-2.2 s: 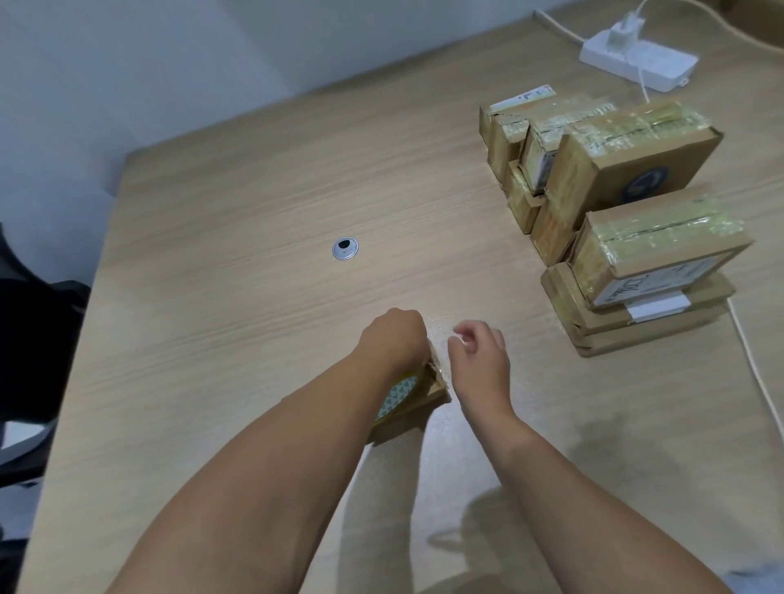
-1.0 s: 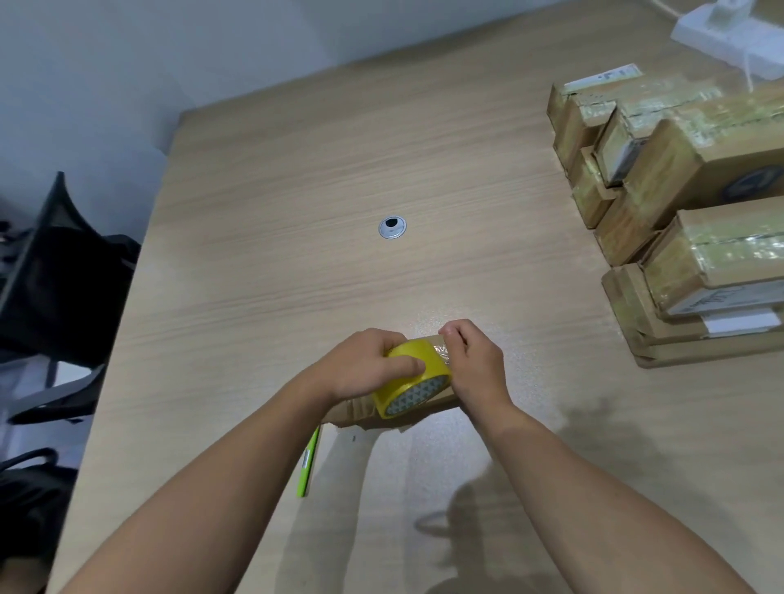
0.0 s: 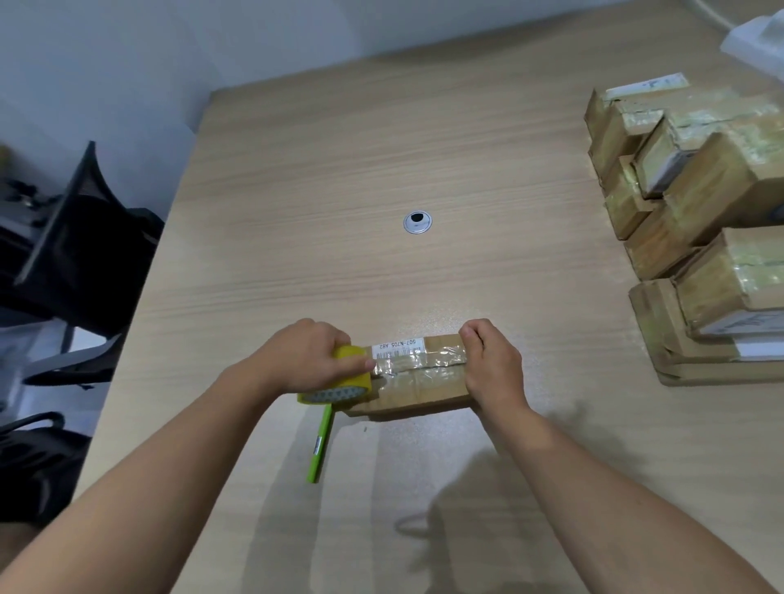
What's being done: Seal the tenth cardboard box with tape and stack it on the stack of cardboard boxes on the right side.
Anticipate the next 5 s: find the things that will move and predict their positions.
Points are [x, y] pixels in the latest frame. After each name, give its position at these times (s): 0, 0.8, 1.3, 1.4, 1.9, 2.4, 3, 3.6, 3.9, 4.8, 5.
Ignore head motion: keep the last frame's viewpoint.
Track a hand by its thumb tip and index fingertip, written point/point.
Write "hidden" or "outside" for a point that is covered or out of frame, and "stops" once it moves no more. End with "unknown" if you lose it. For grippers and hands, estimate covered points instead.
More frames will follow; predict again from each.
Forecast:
small cardboard box with barcode label: [410, 376] [401, 377] [400, 377] [400, 379] [398, 378] [402, 377] [447, 381] [442, 364] [444, 359] [359, 343] [375, 350]
yellow tape roll: [337, 377] [301, 385] [298, 386] [298, 389] [284, 392] [304, 391] [362, 391] [325, 391] [325, 376] [281, 351] [292, 347]
left hand: [375, 361]/[332, 368] [339, 368]/[301, 378] [341, 361]/[307, 376] [338, 366]/[311, 383] [331, 376]/[296, 381] [337, 378]/[310, 386] [360, 370]/[364, 373] [346, 371]/[337, 380] [351, 353]/[335, 369] [319, 315]/[302, 322] [328, 299]/[312, 318]
right hand: [469, 330]/[458, 340] [464, 329]/[456, 341] [455, 331]/[440, 337] [455, 330]/[441, 337] [455, 331]/[439, 339] [460, 334]/[444, 340] [486, 339]/[487, 322] [375, 403]/[365, 333] [375, 386]/[373, 316] [350, 313]/[365, 269] [385, 311]/[385, 287]

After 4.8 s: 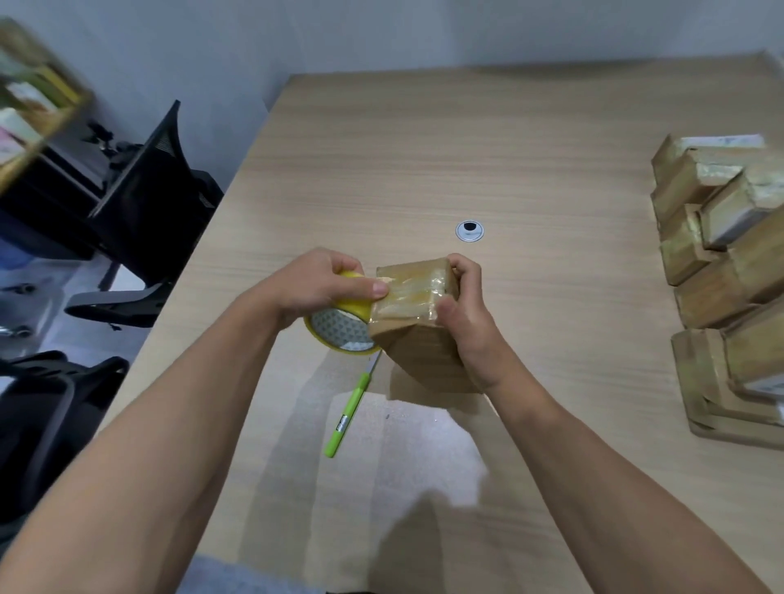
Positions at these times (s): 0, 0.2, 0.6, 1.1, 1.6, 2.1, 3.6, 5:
small cardboard box with barcode label: [423, 325] [431, 337] [473, 358] [489, 363] [497, 355] [493, 359] [498, 359] [511, 365]
yellow tape roll: [344, 318] [354, 318] [457, 317] [518, 324] [460, 345] [414, 356] [400, 378] [400, 375]
left hand: [388, 291]/[365, 297] [395, 280]/[376, 294] [487, 295]/[467, 303] [542, 307]/[514, 323] [513, 326]/[461, 333] [461, 329]/[422, 339] [396, 352]/[384, 377] [353, 393]/[349, 381]
right hand: [424, 293]/[435, 259] [447, 301]/[447, 280] [529, 311]/[501, 279] [543, 314]/[549, 301] [543, 306]/[555, 309] [533, 307]/[536, 307] [421, 406]/[435, 325] [433, 396]/[456, 325]

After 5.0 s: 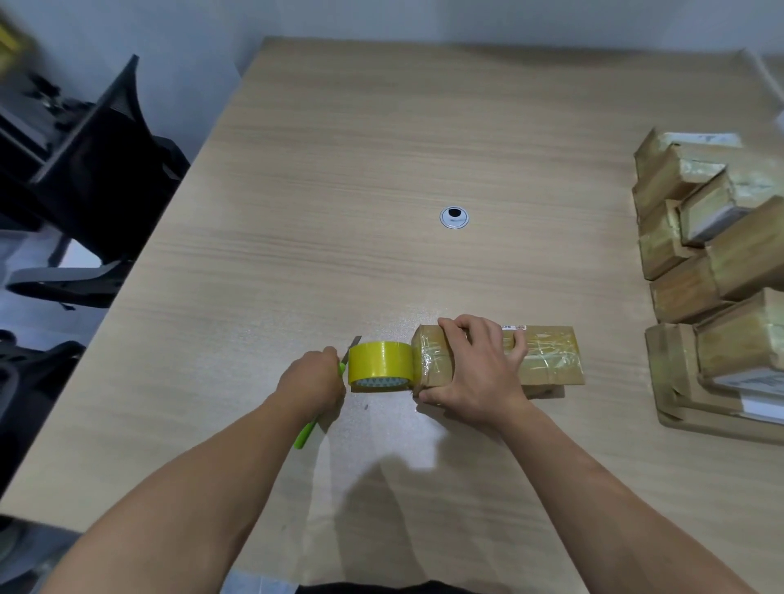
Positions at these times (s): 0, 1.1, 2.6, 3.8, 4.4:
yellow tape roll: [381, 366] [381, 366] [382, 364] [270, 380] [222, 364]
green utility knife: [326, 394] [359, 308] [318, 381] stops
left hand: [331, 382]/[327, 371] [362, 329]/[370, 323] [402, 348]/[414, 338] [271, 328]/[279, 330] [217, 383]/[224, 377]
right hand: [415, 388]/[439, 315] [415, 391]/[439, 318] [413, 388]/[442, 315] [289, 331]/[284, 341] [259, 314]/[256, 324]

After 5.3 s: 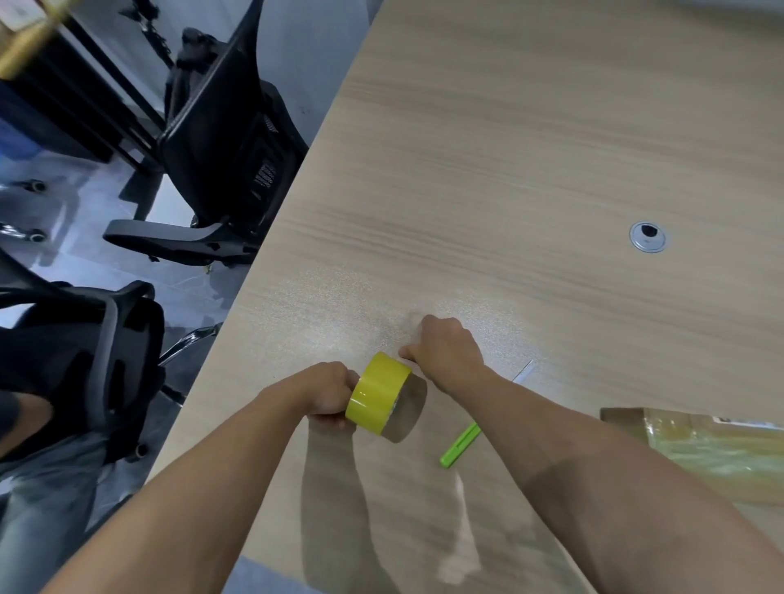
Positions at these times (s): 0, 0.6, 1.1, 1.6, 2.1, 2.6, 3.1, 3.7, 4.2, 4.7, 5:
small cardboard box with barcode label: [710, 453] [710, 453] [710, 453] [695, 441] [701, 439] [700, 438] [691, 436] [706, 441] [694, 435] [697, 437] [727, 428]
yellow tape roll: [379, 393] [387, 378] stops
left hand: [351, 406]/[355, 412] [355, 316]/[358, 326] [614, 392]/[620, 407] [683, 415]/[645, 395] [708, 429]/[639, 377] [728, 419]/[637, 378] [664, 407]/[641, 372] [736, 455]/[640, 371] [657, 424]/[629, 374] [686, 421]/[635, 378] [655, 410]/[637, 381]
right hand: [403, 346]/[426, 340] [451, 337]/[449, 346] [665, 390]/[645, 391] outside outside [783, 436]/outside outside [779, 458]/outside outside outside outside

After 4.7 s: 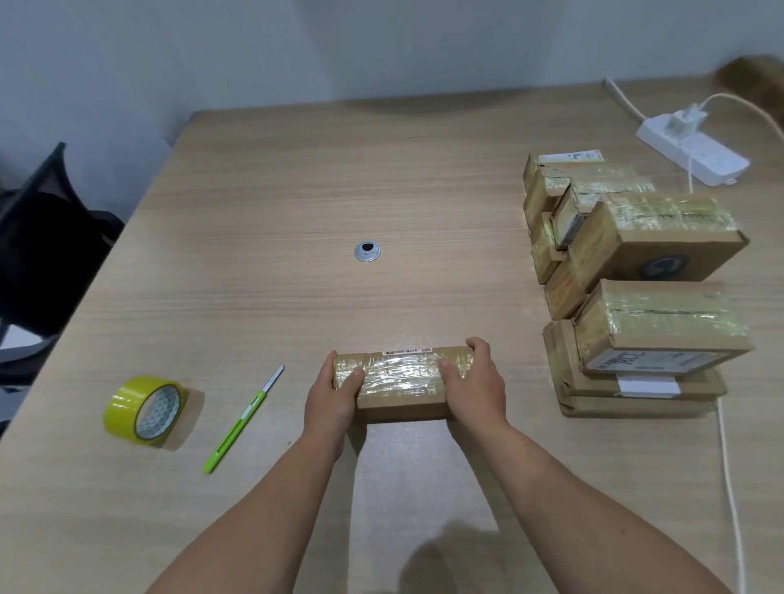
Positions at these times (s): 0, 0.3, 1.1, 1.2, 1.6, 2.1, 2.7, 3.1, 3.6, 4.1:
small cardboard box with barcode label: [403, 382] [404, 367] [382, 353] [382, 355] [382, 355] [380, 354] [376, 353] [385, 362] [394, 390] [395, 385]
left hand: [359, 368]/[335, 350] [332, 366]/[331, 351] [365, 303]/[343, 290] [360, 307]/[343, 288] [353, 309]/[356, 294] [352, 307]/[346, 291] [353, 305]/[339, 287] [316, 339]/[317, 324] [377, 371]/[343, 373] [353, 371]/[337, 362]
right hand: [448, 356]/[468, 338] [479, 311]/[482, 300] [378, 309]/[409, 283] [380, 306]/[401, 284] [395, 289]/[393, 290] [385, 299]/[394, 283] [411, 302]/[415, 287] [424, 344]/[467, 337] [397, 371]/[473, 346] [436, 360]/[469, 341]

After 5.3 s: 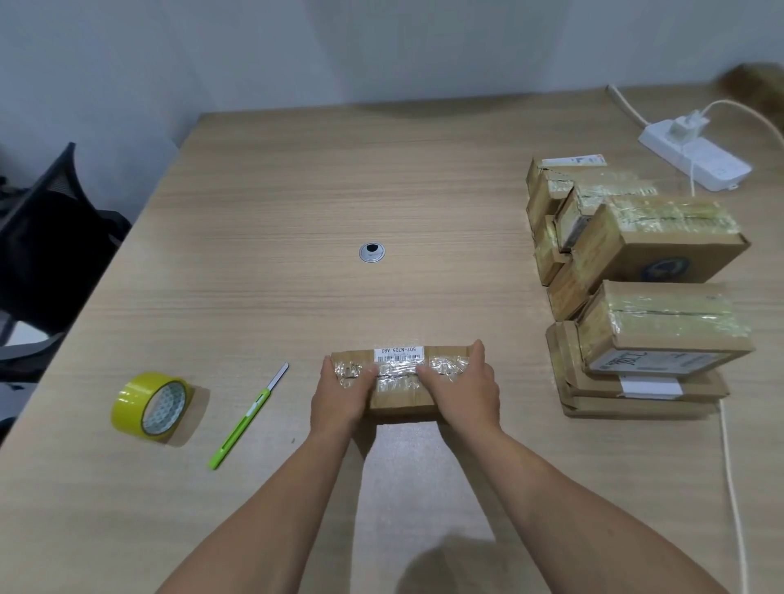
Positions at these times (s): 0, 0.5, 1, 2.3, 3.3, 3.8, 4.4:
small cardboard box with barcode label: [402, 382] [401, 381] [401, 382] [382, 330] [385, 330] [382, 333] [388, 341]
left hand: [368, 366]/[342, 356] [345, 380]/[328, 356] [340, 382]/[333, 358] [371, 300]/[369, 292] [361, 289]/[367, 296] [360, 292]/[374, 312] [314, 328]/[322, 316]
right hand: [422, 363]/[477, 340] [452, 366]/[479, 338] [472, 362]/[474, 342] [387, 293]/[406, 276] [395, 284]/[401, 290] [416, 281]/[394, 286] [435, 326]/[461, 322]

